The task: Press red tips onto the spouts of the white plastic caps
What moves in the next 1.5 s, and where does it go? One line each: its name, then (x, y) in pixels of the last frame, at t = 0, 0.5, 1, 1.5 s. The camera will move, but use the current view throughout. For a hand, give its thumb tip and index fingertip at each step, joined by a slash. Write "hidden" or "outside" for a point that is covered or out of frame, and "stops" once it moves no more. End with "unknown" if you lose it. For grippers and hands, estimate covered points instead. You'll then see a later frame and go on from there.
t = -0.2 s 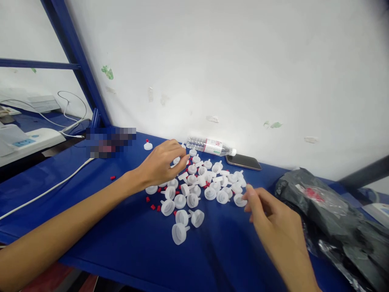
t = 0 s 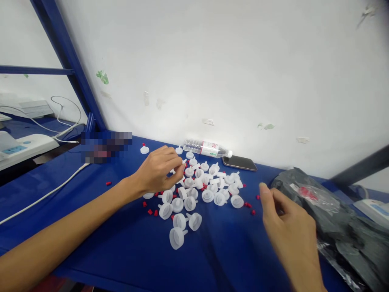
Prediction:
left hand: (182, 165)/(177, 175) (183, 170)/(178, 180) (182, 175)/(179, 185) (182, 180)/(173, 197)
right hand: (260, 189)/(271, 218) (267, 193)/(263, 195) (240, 200)/(240, 196) (238, 206)/(238, 198)

